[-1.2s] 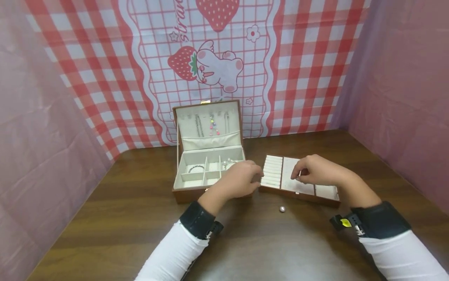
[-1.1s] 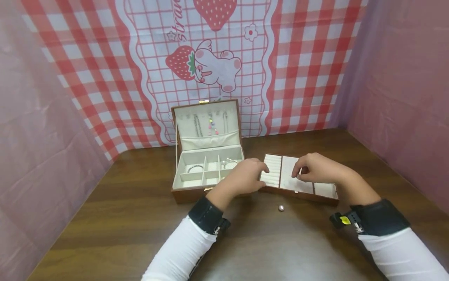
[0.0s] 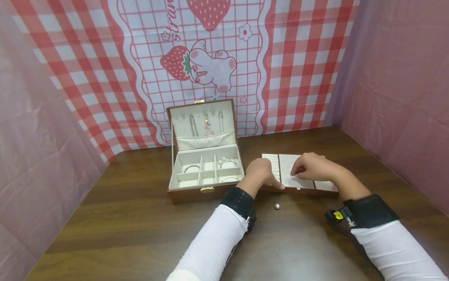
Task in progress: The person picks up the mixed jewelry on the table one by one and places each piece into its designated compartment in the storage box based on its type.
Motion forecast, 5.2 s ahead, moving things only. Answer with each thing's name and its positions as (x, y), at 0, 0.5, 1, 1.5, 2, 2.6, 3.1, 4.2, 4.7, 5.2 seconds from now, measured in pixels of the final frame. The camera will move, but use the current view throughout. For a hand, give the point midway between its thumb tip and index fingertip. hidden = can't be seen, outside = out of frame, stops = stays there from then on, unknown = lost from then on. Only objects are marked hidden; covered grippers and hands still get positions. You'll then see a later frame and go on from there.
pearl stud earring: (277, 206) (277, 206) (277, 206) (277, 206) (277, 206) (277, 206) (277, 206) hidden hidden (288, 178)
left hand: (279, 179) (278, 179) (278, 179) (278, 180) (278, 180) (282, 186) (284, 199) (280, 207) (284, 195) (291, 178)
right hand: (297, 177) (298, 177) (298, 177) (298, 179) (298, 176) (309, 166) (324, 161) (327, 167) stops

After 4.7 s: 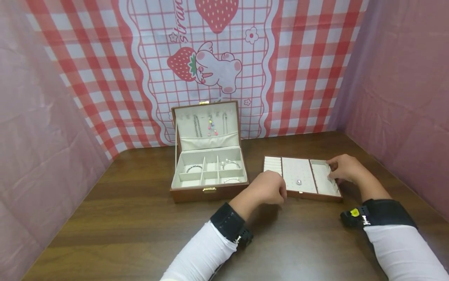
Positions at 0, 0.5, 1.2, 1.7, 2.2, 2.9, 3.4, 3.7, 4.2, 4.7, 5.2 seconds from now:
cream-lined jewelry tray: (300, 177) (300, 177) (300, 177) (300, 177) (300, 177) (300, 177) (300, 177) (300, 177) (300, 178) (302, 175) (306, 164)
left hand: (286, 198) (294, 181) (297, 178) (299, 178) (298, 180) (290, 173) (271, 164) (271, 166) (270, 170) (271, 168) (272, 159)

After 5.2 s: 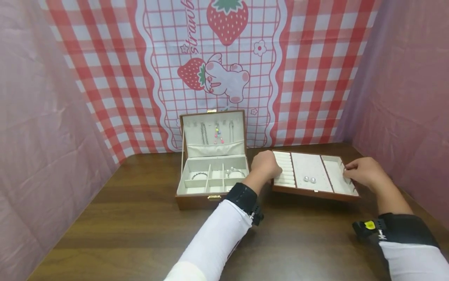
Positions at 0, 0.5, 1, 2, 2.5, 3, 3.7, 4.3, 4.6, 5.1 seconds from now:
cream-lined jewelry tray: (312, 174) (308, 169) (293, 166) (248, 166) (225, 164) (214, 165) (215, 170) (215, 173) stops
left hand: (278, 168) (269, 166) (253, 164) (217, 164) (195, 166) (185, 163) (187, 169) (187, 174) (188, 173) (186, 166)
right hand: (348, 171) (343, 164) (329, 162) (283, 160) (261, 158) (249, 159) (249, 165) (250, 168) (250, 169) (250, 164)

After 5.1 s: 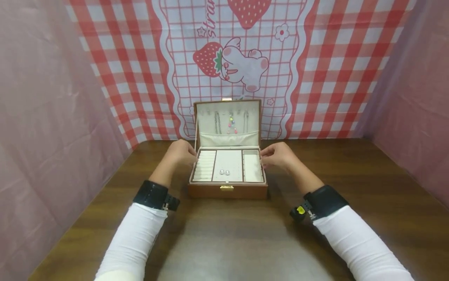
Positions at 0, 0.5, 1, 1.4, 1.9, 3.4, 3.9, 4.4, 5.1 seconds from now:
brown jewelry box with hinged lid: (227, 149) (227, 149) (227, 149) (228, 150) (228, 152) (228, 169) stops
left hand: (199, 157) (188, 108) (192, 102) (196, 103) (193, 116) (194, 177) (197, 176) (226, 173) (229, 176)
right hand: (265, 157) (274, 105) (275, 96) (268, 99) (268, 113) (272, 177) (275, 178) (242, 176) (239, 181)

